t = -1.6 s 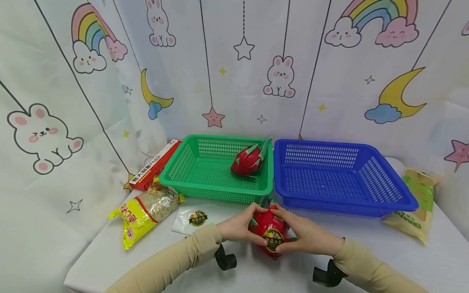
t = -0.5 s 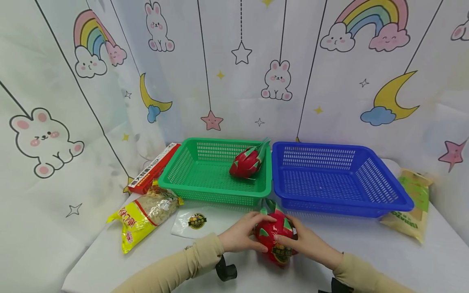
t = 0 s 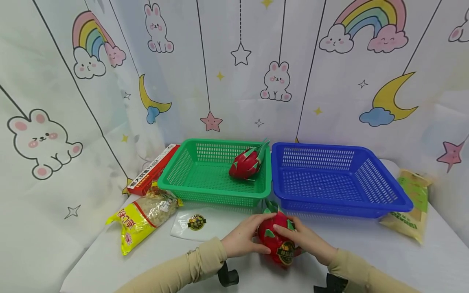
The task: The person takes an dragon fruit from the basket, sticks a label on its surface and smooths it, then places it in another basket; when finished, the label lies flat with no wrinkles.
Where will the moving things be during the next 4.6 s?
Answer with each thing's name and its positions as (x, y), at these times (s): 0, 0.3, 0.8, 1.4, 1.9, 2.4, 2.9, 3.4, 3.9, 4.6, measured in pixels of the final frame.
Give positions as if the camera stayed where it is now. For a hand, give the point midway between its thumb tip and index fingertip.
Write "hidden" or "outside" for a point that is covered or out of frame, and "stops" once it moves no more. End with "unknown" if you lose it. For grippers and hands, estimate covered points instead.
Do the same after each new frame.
red dragon fruit with round label: (279, 239) (279, 239) (286, 252) (316, 241) (324, 197) (316, 177) (303, 172) (296, 174) (297, 176) (296, 179)
left hand: (276, 233) (277, 233) (263, 220) (265, 207) (285, 200) stops
right hand: (282, 223) (283, 226) (290, 240) (320, 228) (331, 188) (320, 167) (306, 162) (294, 167) (295, 167) (295, 173)

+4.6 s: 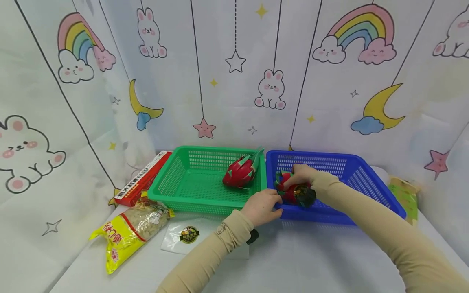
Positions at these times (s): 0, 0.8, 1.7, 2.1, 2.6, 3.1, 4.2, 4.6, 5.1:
left hand: (284, 210) (284, 210) (284, 209) (284, 209) (284, 210) (283, 206) (255, 204) (248, 206) (242, 204)
right hand: (290, 182) (290, 185) (288, 189) (288, 184) (291, 181) (293, 181) (293, 194) (290, 202) (286, 211)

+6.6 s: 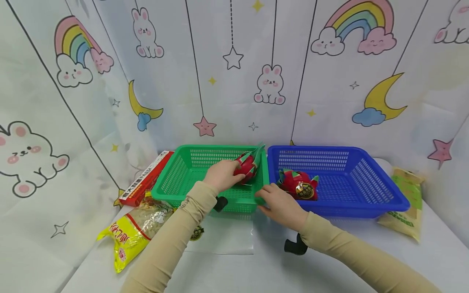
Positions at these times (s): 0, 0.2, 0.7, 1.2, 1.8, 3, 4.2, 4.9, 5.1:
red dragon fruit with green tips: (245, 168) (245, 168) (243, 169) (245, 169) (245, 169) (243, 169) (238, 165) (235, 170) (234, 173)
left hand: (243, 174) (245, 170) (245, 161) (246, 159) (250, 162) (245, 169) (243, 159) (235, 159) (232, 161)

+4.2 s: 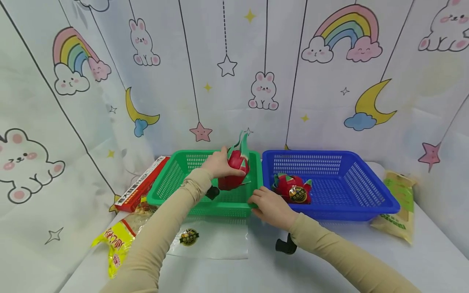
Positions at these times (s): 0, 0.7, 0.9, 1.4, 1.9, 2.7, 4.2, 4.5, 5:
red dragon fruit with green tips: (232, 169) (229, 174) (228, 177) (232, 192) (241, 215) (252, 262) (269, 258) (271, 249) (272, 245)
left hand: (237, 163) (229, 164) (226, 166) (229, 180) (238, 202) (252, 250) (272, 242) (274, 234) (268, 228)
right hand: (251, 210) (252, 210) (252, 209) (253, 210) (254, 209) (261, 212) (285, 245) (283, 247) (277, 239)

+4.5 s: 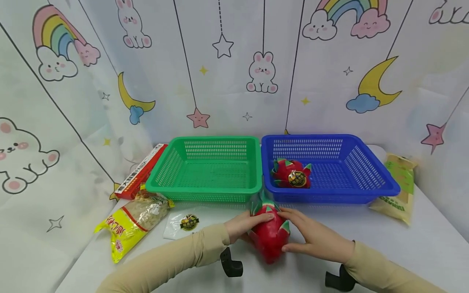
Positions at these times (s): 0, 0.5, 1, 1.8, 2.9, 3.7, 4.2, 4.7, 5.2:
white label backing sheet: (207, 222) (207, 222) (207, 222) (207, 222) (208, 224) (208, 232) (206, 232) stops
round black and gold label: (189, 222) (189, 222) (189, 222) (189, 222) (188, 225) (192, 234) (194, 233) (194, 231) (201, 233)
left hand: (273, 219) (266, 213) (248, 217) (195, 202) (192, 214) (196, 218) (197, 216) (199, 215) (208, 216)
right hand: (281, 230) (275, 224) (272, 223) (273, 224) (273, 224) (272, 223) (271, 222) (265, 221) (262, 220)

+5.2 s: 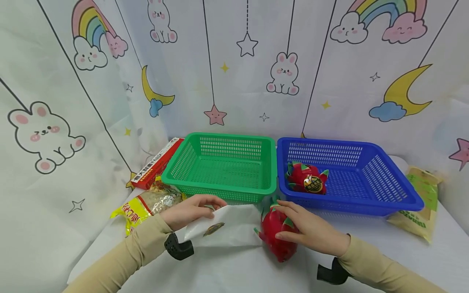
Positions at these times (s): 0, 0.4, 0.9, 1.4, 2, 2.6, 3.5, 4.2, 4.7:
white label backing sheet: (226, 226) (227, 220) (228, 216) (232, 222) (234, 220) (236, 221) (235, 220) (228, 219) (225, 221)
round black and gold label: (214, 229) (217, 222) (227, 215) (238, 219) (244, 216) (249, 214) (246, 216) (247, 218) (250, 217)
left hand: (222, 213) (225, 206) (232, 197) (240, 198) (246, 194) (248, 193) (242, 193) (227, 198) (220, 204)
right hand: (275, 222) (264, 221) (248, 220) (247, 214) (250, 208) (252, 208) (255, 215) (258, 217) (260, 216)

